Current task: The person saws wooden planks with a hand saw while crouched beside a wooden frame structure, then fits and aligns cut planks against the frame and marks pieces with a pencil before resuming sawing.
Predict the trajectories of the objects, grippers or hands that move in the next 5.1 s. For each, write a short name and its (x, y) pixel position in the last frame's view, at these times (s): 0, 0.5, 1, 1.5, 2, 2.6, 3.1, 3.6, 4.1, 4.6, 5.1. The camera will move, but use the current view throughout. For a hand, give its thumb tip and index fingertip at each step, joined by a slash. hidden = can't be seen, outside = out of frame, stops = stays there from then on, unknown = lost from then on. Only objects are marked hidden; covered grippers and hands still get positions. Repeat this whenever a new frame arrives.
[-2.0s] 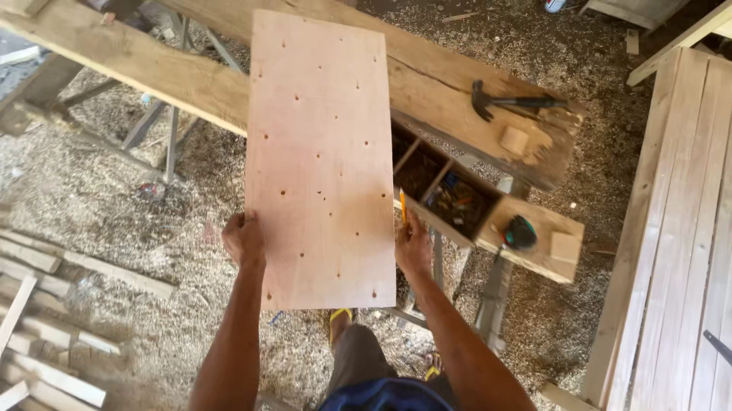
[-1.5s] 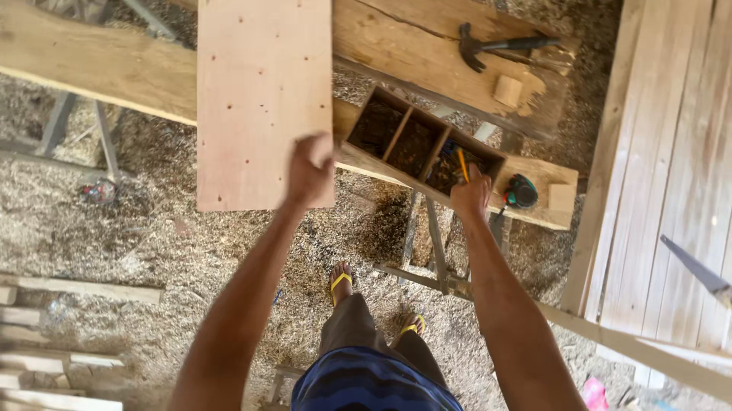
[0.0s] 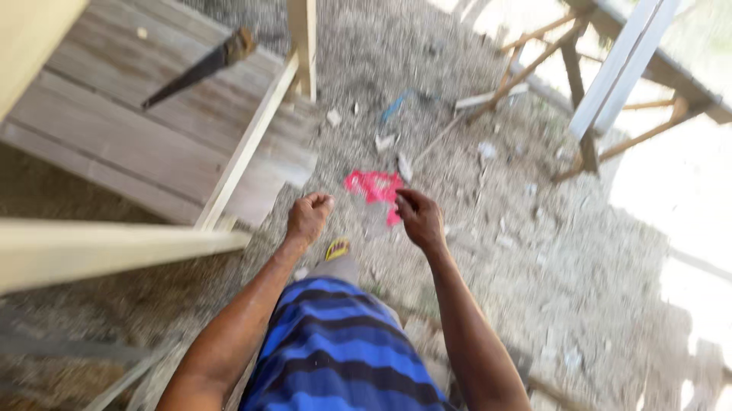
hand saw with wooden handle: (206, 66) (206, 66) (206, 66) (206, 66) (206, 66) (206, 66) (206, 66) (194, 94) (247, 27) outside (327, 13)
left hand: (333, 199)/(334, 199) (381, 67)/(380, 76) outside outside outside outside (280, 35)/(279, 40) (277, 53)/(275, 56) (291, 22)/(290, 27) outside/(313, 2) (372, 9)/(374, 22)
right hand: (397, 198)/(395, 190) (423, 43)/(417, 42) outside outside outside outside (267, 44)/(246, 48) (246, 58)/(229, 68) outside outside outside

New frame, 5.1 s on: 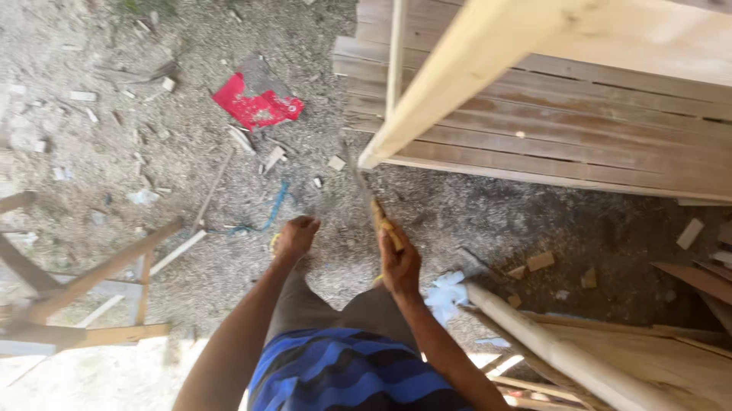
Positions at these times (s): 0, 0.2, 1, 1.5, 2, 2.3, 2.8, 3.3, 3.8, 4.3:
hand saw with wooden handle: (368, 196) (342, 160) (351, 89) (350, 98) (353, 119) (332, 122) (322, 127) (317, 135) stops
long thin wooden plank: (532, 147) (532, 147) (532, 147) (532, 147) (400, 126) (395, 124) (412, 129) (415, 133) (420, 137) (418, 139)
left hand: (322, 217)/(316, 217) (317, 184)/(314, 186) (342, 151)/(336, 161) (355, 137)/(363, 121) (350, 130)/(359, 112) (310, 132)/(312, 100) (330, 107)/(323, 115) (333, 110)/(322, 119) stops
right hand: (385, 234)/(387, 221) (369, 210)/(367, 198) (361, 164)/(370, 151) (359, 154)/(365, 144) (357, 159)/(364, 147) (339, 160)/(345, 148) (328, 167)/(335, 156) (322, 180)/(331, 169) stops

